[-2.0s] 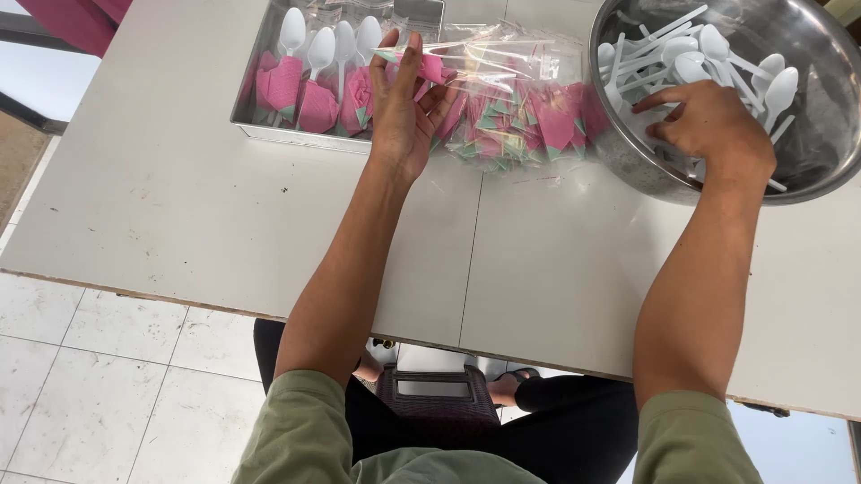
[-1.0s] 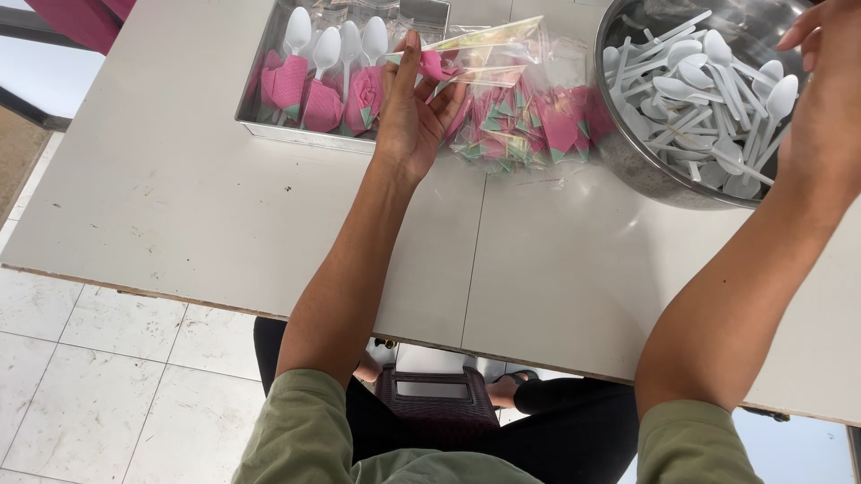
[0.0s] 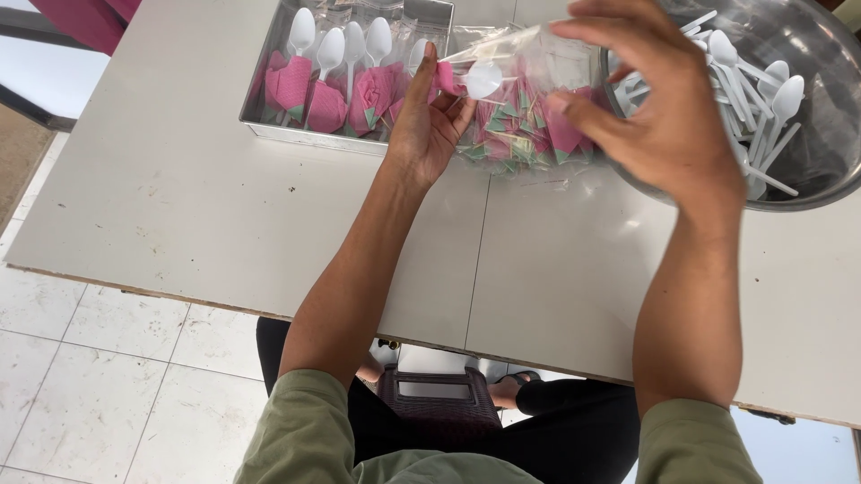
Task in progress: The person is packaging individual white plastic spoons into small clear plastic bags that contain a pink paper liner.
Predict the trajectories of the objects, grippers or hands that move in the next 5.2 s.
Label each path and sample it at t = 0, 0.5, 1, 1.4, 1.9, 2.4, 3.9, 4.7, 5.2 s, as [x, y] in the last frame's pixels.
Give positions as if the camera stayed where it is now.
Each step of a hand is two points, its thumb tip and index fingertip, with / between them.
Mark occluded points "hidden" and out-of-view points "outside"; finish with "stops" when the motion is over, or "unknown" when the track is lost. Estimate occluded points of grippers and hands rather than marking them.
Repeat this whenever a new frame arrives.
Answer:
clear plastic bag with pink liner: [478, 67] [451, 53] [453, 53] [453, 52] [477, 59] [487, 68] [536, 44] [562, 70] [562, 67]
white plastic spoon: [474, 81] [455, 59] [457, 58] [457, 59] [478, 70] [487, 79] [547, 44] [575, 72] [578, 69]
wooden toothpick: hidden hidden hidden hidden [576, 47] hidden [561, 68] [576, 96] [576, 92]
left hand: [428, 49]/[443, 59] [407, 44]/[435, 60] [407, 43]/[431, 51] [409, 42]/[434, 54] [421, 47]/[448, 71] [435, 51]/[447, 75] [480, 77]/[463, 79] [503, 90]/[472, 100] [500, 94]/[473, 87]
right hand: [559, 93]/[555, 31] [719, 73]/[713, 65] [680, 148]/[691, 142] [717, 68]/[717, 68] [623, 40]/[619, 50] [549, 53]/[548, 55] [671, 29]/[647, 11] [644, 56]/[638, 30] [650, 59]/[656, 59]

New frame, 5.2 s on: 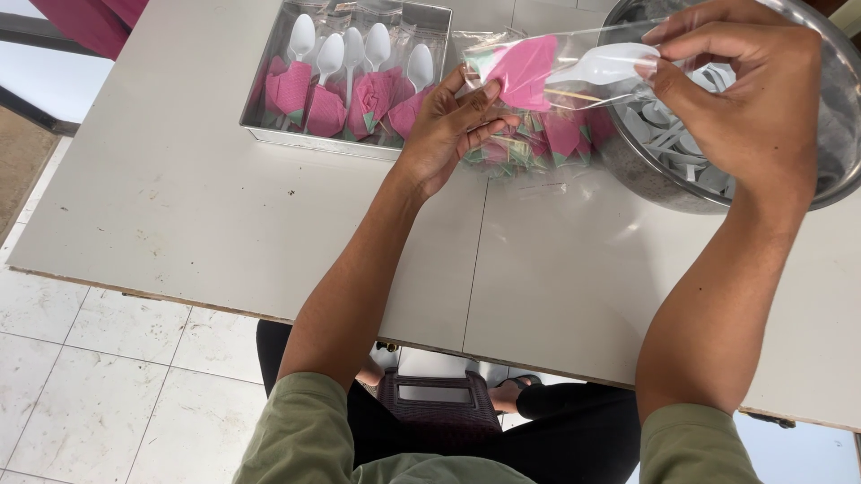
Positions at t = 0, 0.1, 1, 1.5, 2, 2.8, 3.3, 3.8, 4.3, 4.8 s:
clear plastic bag with pink liner: [557, 71] [556, 75] [532, 50] [537, 73] [357, 48] [336, 58] [333, 76] stops
white plastic spoon: [572, 73] [575, 78] [544, 54] [547, 74] [365, 30] [338, 49] [341, 69] stops
wooden toothpick: [572, 95] [570, 100] [571, 63] [576, 79] hidden hidden hidden hidden hidden hidden
clear plastic bag with pink liner: hidden hidden hidden hidden [464, 100] [464, 100] [464, 100] [473, 63] [523, 105] [510, 137]
left hand: [496, 98]/[471, 91] [495, 96]/[472, 94] [482, 88]/[473, 79] [511, 110]/[506, 105] [344, 91]/[342, 47] [367, 92]/[349, 70] [478, 123]/[451, 123] [453, 80]/[456, 73] [502, 117]/[522, 60] [506, 88]/[518, 87]
right hand: [644, 62]/[650, 62] [647, 64]/[651, 61] [614, 45]/outside [608, 46]/outside [616, 69]/outside [668, 62]/[663, 31] [639, 72]/[617, 53] [639, 77]/[610, 55] [586, 85]/[572, 33] [530, 121]/[531, 106]

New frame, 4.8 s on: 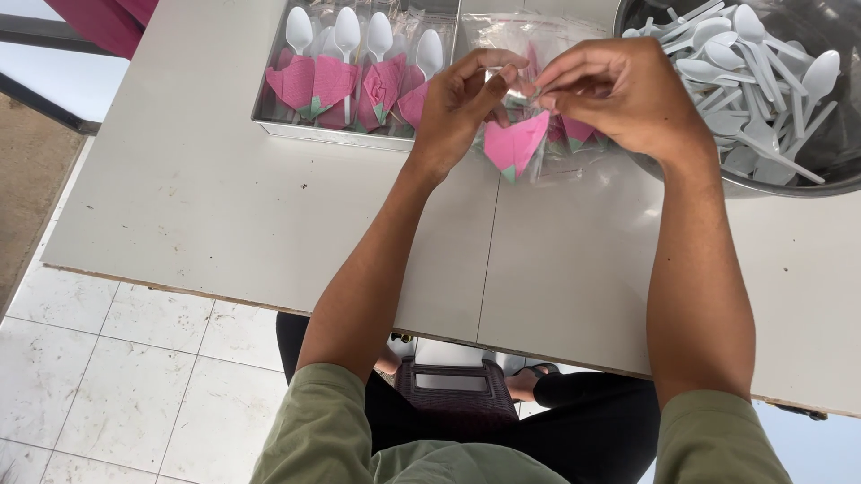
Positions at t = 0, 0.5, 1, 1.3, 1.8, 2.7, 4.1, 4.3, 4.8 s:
clear plastic bag with pink liner: [518, 121] [507, 131] [509, 133] [519, 130] [507, 144] [510, 130] [547, 38] [576, 4] [475, 51]
left hand: [511, 69]/[525, 68] [513, 88]/[518, 91] [530, 98]/[522, 93] [519, 108]/[547, 89] [537, 125]/[534, 121] [534, 111]/[521, 111] [441, 35]/[442, 25] [431, 29]/outside [396, 32]/outside
right hand: [538, 104]/[539, 87] [557, 69]/[555, 17] [575, 76]/[557, 78] [559, 85]/[557, 91] [585, 49]/[563, 48] [538, 96]/[532, 95] [603, 33]/[571, 39] [595, 63]/[565, 25] [514, 124]/[467, 65]

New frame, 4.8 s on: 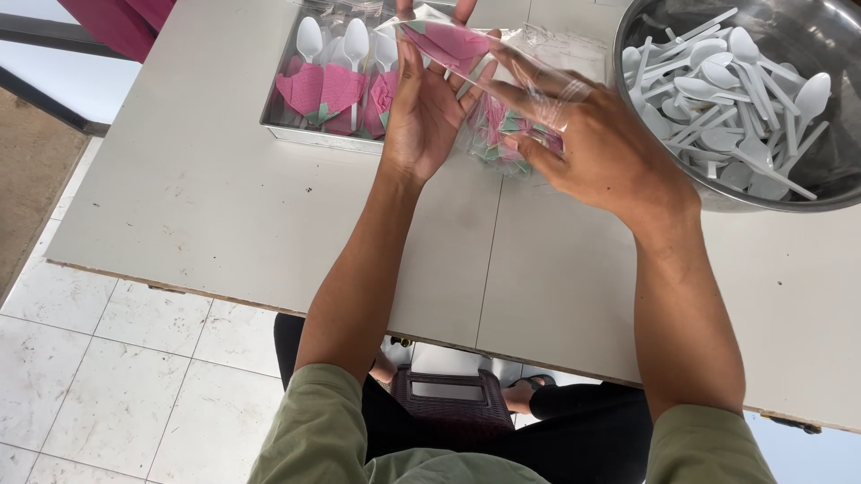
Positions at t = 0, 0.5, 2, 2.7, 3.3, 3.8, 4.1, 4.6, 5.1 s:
clear plastic bag with pink liner: hidden hidden [499, 58] [481, 51] [496, 55] [446, 75] [466, 73] [527, 52] [455, 26]
white plastic spoon: hidden hidden hidden [744, 37] [541, 61] [470, 86] [479, 81] [546, 53] [469, 10]
left hand: [408, 45]/outside [419, 40]/[414, 3] [419, 43]/[427, 43] [413, 41]/[436, 37] [424, 42]/[473, 51] [433, 47]/[456, 46] [439, 51]/[458, 50] [491, 77]/[482, 65] [454, 59]/[438, 54]
right hand: [520, 135]/[477, 78] [532, 130]/[515, 76] [724, 142]/[713, 131] outside/[849, 75] [608, 39]/[586, 29] [543, 94]/[525, 70] [537, 99]/[526, 77] [624, 34]/[621, 80] [672, 18]/[666, 30]

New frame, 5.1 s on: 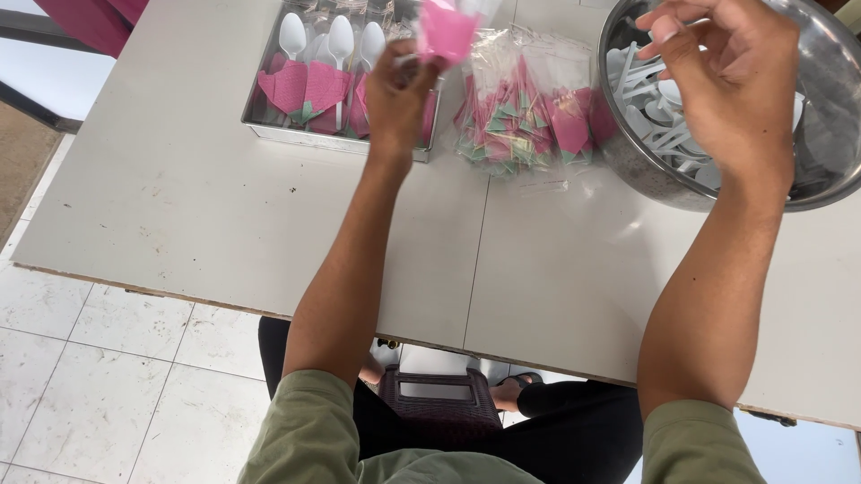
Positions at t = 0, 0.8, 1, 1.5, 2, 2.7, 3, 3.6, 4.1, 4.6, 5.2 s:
clear plastic bag with pink liner: [451, 24] [383, 52] [391, 51] [394, 44] [373, 64] stops
white plastic spoon: [464, 8] [386, 36] [395, 35] [398, 33] [384, 48] stops
clear plastic bag with pink liner: [566, 108] [566, 108] [566, 108] [571, 91] [572, 90] [548, 89] [510, 100] [495, 146] [491, 165] [513, 123] [535, 48]
left hand: [445, 58]/[429, 53] [372, 96]/[369, 98] [380, 92]/[376, 85] [408, 83]/[391, 61] [417, 84]/[406, 58] [466, 61]/[478, 111] [461, 60]/[466, 70] [505, 94]/[503, 96] [521, 128]/[524, 123] [522, 113]/[512, 108] [464, 54]/[451, 41]
right hand: [662, 21]/[656, 33] [711, 37]/[691, 25] [617, 72]/[601, 78] [560, 139]/[552, 156] [553, 150]/[568, 166] [571, 89]/[558, 84] [537, 115]/[519, 97] [517, 92]/[500, 72] [504, 107]/[507, 105] [537, 100]/[548, 108] [579, 72]/[552, 77]

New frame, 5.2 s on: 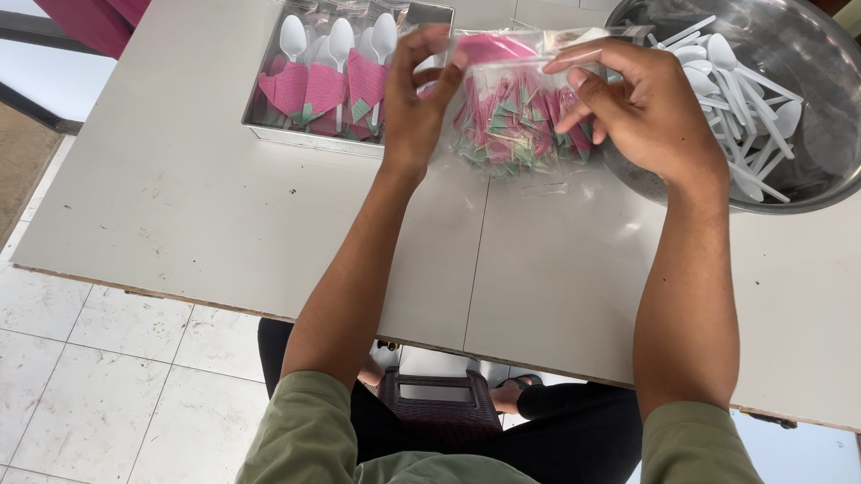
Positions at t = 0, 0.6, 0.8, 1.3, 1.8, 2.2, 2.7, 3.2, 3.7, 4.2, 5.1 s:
clear plastic bag with pink liner: [531, 50] [483, 59] [484, 60] [472, 67] [467, 60] [473, 58] [472, 60] [476, 59] [475, 56] [474, 56] [522, 51]
white plastic spoon: hidden hidden hidden hidden hidden hidden [762, 169] [747, 55] [682, 65] [633, 42] [518, 56]
left hand: [461, 56]/[448, 43] [404, 42]/[396, 4] [417, 46]/outside [421, 46]/[415, 18] [411, 43]/[411, 53] [417, 46]/[419, 52] [417, 44]/[420, 54] [416, 48]/[420, 41] [411, 47]/[428, 47] [412, 44]/[433, 45] [430, 60]/[464, 30]
right hand: [576, 74]/[548, 79] [522, 125]/[489, 77] [512, 129]/[475, 87] [530, 128]/[491, 79] [628, 97]/[589, 58] [701, 155]/[711, 142] [730, 153]/[746, 132] [769, 69]/[777, 39] [742, 14]/[725, 26] [668, 30]/[699, 30] [565, 51]/[570, 40]

